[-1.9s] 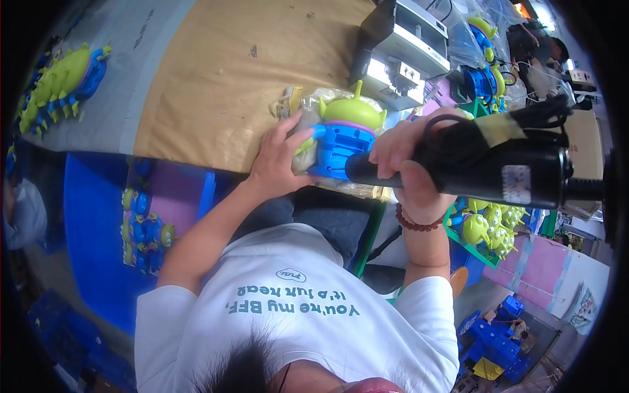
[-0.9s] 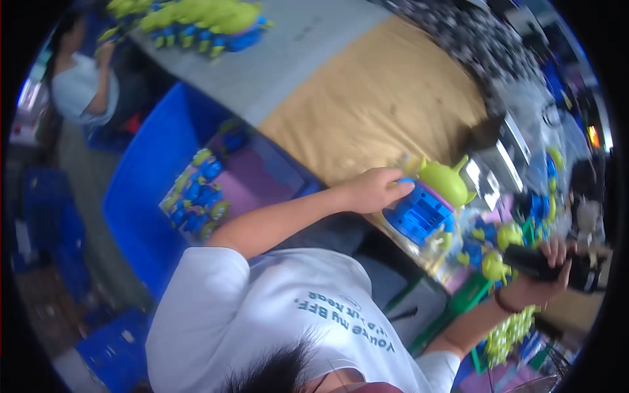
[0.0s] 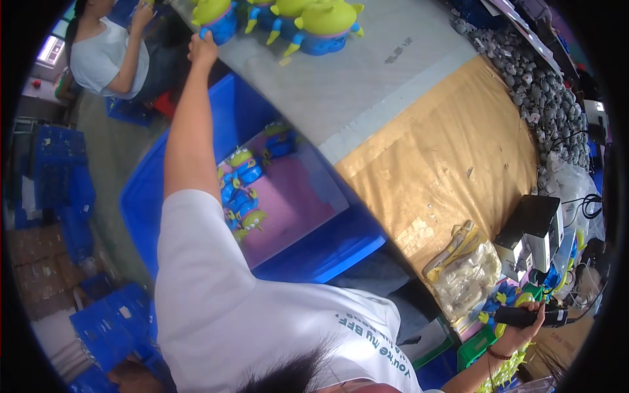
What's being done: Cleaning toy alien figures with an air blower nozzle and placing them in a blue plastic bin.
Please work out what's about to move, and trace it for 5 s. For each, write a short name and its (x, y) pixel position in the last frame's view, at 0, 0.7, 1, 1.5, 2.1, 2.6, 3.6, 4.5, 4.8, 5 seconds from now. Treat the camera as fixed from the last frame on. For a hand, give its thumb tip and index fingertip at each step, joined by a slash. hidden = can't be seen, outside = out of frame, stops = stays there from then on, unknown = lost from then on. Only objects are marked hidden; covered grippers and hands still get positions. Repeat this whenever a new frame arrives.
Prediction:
black electric screwdriver: (529, 316) (533, 305) (524, 315) (538, 320) (575, 298) (568, 278) (536, 337) (568, 299) (567, 275) (562, 310)
green and blue alien toy: (216, 17) (228, 14) (234, 12) stops
green and blue alien toy: hidden (239, 211) (252, 215) (267, 212) (493, 287) (470, 277) (480, 280) stops
left hand: (211, 34)/(201, 37) (243, 202)/(226, 205) (264, 220)/(254, 212) (268, 198)/(254, 188) (472, 314)/(493, 292) (428, 299)/(445, 305) (462, 299)/(480, 302) (460, 285)/(475, 256) (459, 280)/(469, 258) (459, 279)/(469, 260)
right hand: (543, 310)/(542, 303) (541, 300)/(540, 292) (532, 309)/(530, 303) (537, 313)/(540, 304) (576, 284)/(574, 282) (569, 263)/(565, 261) (523, 337)/(533, 319) (571, 286)/(573, 281) (573, 265)/(572, 258) (569, 305)/(576, 287)

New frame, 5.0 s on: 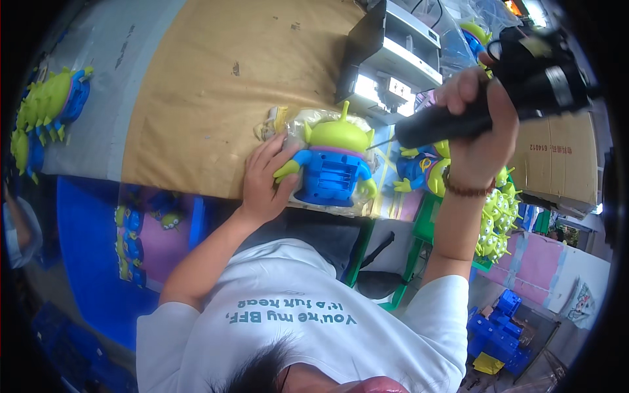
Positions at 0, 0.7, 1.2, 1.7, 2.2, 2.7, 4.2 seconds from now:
black electric screwdriver: (486, 106) (412, 165) (419, 163) (514, 123) (482, 99) (469, 217) (485, 136)
left hand: (297, 175)/(295, 147) (298, 176)/(298, 148) (312, 203)/(294, 149) (300, 200)/(293, 155) stops
right hand: (493, 88)/(481, 55) (360, 192)/(382, 133) (349, 183)/(380, 137) (513, 100)/(505, 87) (466, 81)/(458, 89) (427, 231)/(447, 177) (495, 125)/(472, 78)

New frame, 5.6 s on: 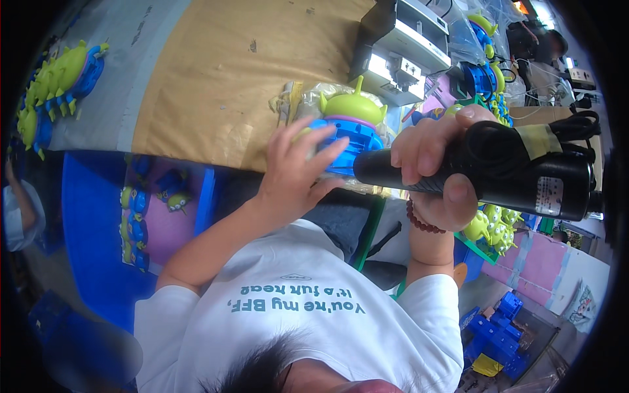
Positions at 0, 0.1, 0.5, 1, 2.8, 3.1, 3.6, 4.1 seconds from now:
black electric screwdriver: (477, 172) (471, 169) (439, 183) (476, 164) (465, 118) (451, 118) (446, 130) (516, 89)
green and blue alien toy: (347, 133) (347, 132) (347, 135) (346, 132) hidden hidden (49, 121) (49, 121)
green and blue alien toy: (173, 192) (173, 192) (173, 192) (173, 192) (173, 192) (181, 188) (142, 203) (329, 117)
left hand: (333, 183)/(342, 148) (325, 181)/(328, 126) (314, 176)/(317, 125) (330, 132)/(309, 122) (102, 185)/(93, 191) (179, 179)/(156, 179) (155, 197)/(129, 198) (326, 163)/(334, 148)
right hand: (449, 196)/(451, 94) (442, 187)/(442, 91) (391, 210)/(402, 154) (456, 176)/(465, 124) (473, 103)/(462, 95) (455, 94)/(446, 86) (457, 113)/(451, 100) (504, 66)/(511, 58)

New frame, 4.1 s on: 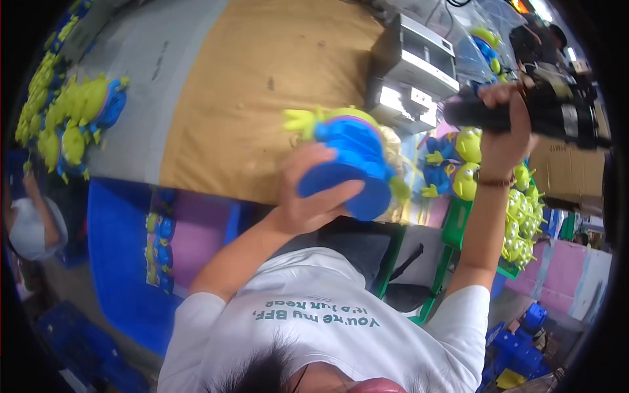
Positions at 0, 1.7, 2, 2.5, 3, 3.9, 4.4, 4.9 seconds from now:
black electric screwdriver: (521, 116) (464, 168) (464, 171) (508, 155) (491, 88) (424, 150) (429, 151) (518, 131)
green and blue alien toy: (348, 157) (366, 170) stops
left hand: (346, 200)/(353, 189) (83, 165)/(73, 167) (74, 170)/(67, 169) (85, 165)/(66, 170) (311, 190)/(294, 150) (333, 180)/(335, 155) (329, 190)/(337, 159) (338, 212)/(326, 158)
right hand: (509, 94)/(515, 83) (451, 186)/(460, 153) (450, 188)/(464, 156) (499, 157)/(513, 128) (483, 68)/(475, 50) (392, 176)/(412, 129) (402, 185)/(418, 131) (512, 114)/(509, 91)

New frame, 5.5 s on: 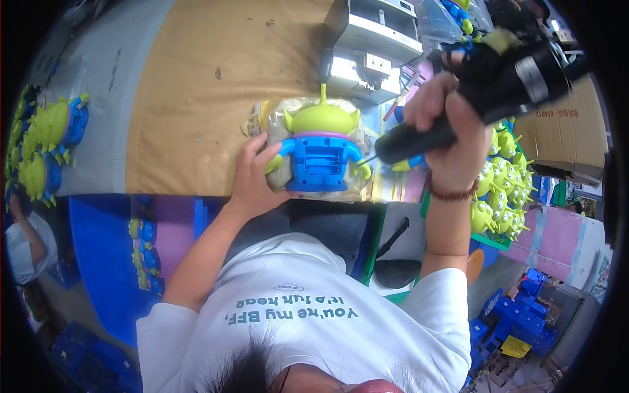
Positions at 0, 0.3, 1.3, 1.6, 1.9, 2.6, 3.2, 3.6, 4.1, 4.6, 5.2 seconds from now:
black electric screwdriver: (472, 103) (467, 168) (473, 54) (426, 22) (483, 71) (456, 29) (462, 42) (422, 61) (446, 94) (469, 108) (513, 58)
right hand: (444, 97)/(436, 58) (417, 181)/(431, 114) (453, 33)/(451, 23) (393, 19)/(392, 26) (454, 46)/(452, 44) (418, 18)/(417, 20) (437, 27)/(431, 30) (383, 56)/(400, 52) (408, 85)/(420, 84) (438, 89)/(448, 83) (481, 19)/(480, 18)

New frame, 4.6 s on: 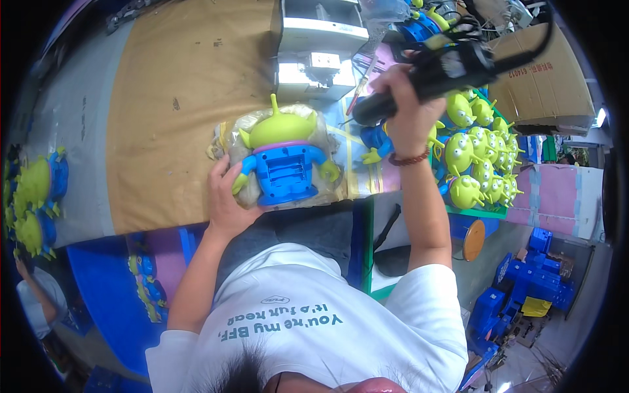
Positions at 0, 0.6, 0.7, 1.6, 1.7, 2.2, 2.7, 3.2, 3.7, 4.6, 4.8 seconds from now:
black electric screwdriver: (425, 85) (452, 18) (431, 12) (352, 179) (343, 184) (317, 220) (411, 14) (392, 22) outside (421, 139) (426, 163)
right hand: (387, 73)/(396, 64) outside outside (297, 200)/(300, 125) (285, 207)/(280, 156) (275, 253)/(271, 189) outside (353, 7)/(356, 8) outside (386, 149)/(378, 93) (402, 174)/(394, 95)

